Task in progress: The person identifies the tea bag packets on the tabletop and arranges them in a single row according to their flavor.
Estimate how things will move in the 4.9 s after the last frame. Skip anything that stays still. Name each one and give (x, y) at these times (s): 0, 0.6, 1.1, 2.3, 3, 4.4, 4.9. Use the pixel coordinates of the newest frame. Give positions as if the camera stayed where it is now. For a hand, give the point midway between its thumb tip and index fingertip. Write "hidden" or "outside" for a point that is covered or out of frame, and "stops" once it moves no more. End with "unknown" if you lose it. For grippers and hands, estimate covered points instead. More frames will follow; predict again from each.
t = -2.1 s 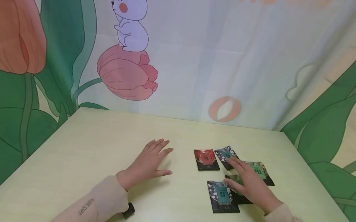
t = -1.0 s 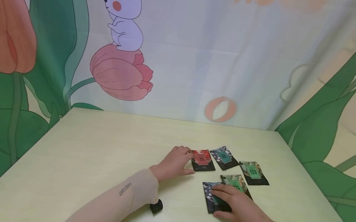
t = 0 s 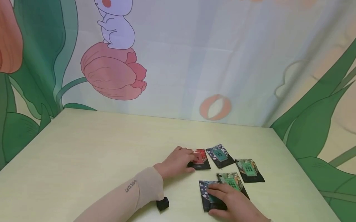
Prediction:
red tea packet: (199, 159) (192, 161) (183, 165) (160, 174) (154, 176) stops
blue floral tea packet: (214, 196) (214, 196) (214, 196) (213, 196) (213, 195) (186, 183) (180, 180)
left hand: (194, 162) (188, 164) (179, 167) (157, 176) (151, 178) (149, 180) (149, 180)
right hand: (203, 194) (203, 195) (203, 195) (203, 193) (203, 193) (180, 179) (174, 177)

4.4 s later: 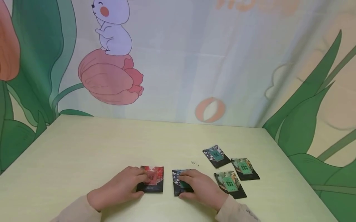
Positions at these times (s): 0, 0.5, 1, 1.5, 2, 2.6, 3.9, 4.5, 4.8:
blue floral tea packet: (185, 183) (179, 181) (177, 180) stops
blue floral tea packet: (216, 156) (216, 156) (216, 156) (216, 156) (216, 156) (216, 155) (205, 156) (201, 160) (199, 163)
right hand: (179, 180) (173, 178) (171, 178) (177, 169) (198, 157) (211, 155) (200, 156) (197, 160) (196, 164)

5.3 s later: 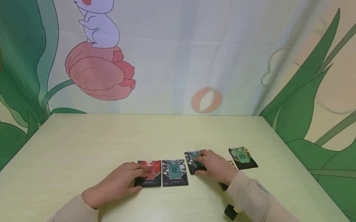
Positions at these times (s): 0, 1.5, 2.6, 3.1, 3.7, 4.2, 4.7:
blue floral tea packet: (196, 162) (197, 172) stops
green tea packet: (228, 175) (228, 175) (227, 175) (226, 175) (223, 172) stops
right hand: (193, 162) (195, 169) (220, 174) (220, 175) (216, 172) (214, 171) (213, 171)

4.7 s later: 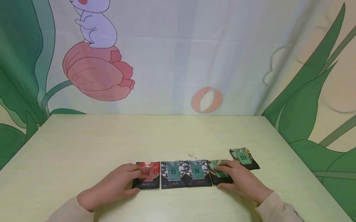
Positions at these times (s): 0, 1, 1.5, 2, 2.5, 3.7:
green tea packet: (245, 159) (243, 159) (243, 160) (244, 162) (244, 167) (244, 170)
right hand: (213, 172) (233, 155) (233, 157) (234, 159) (233, 163) (232, 167)

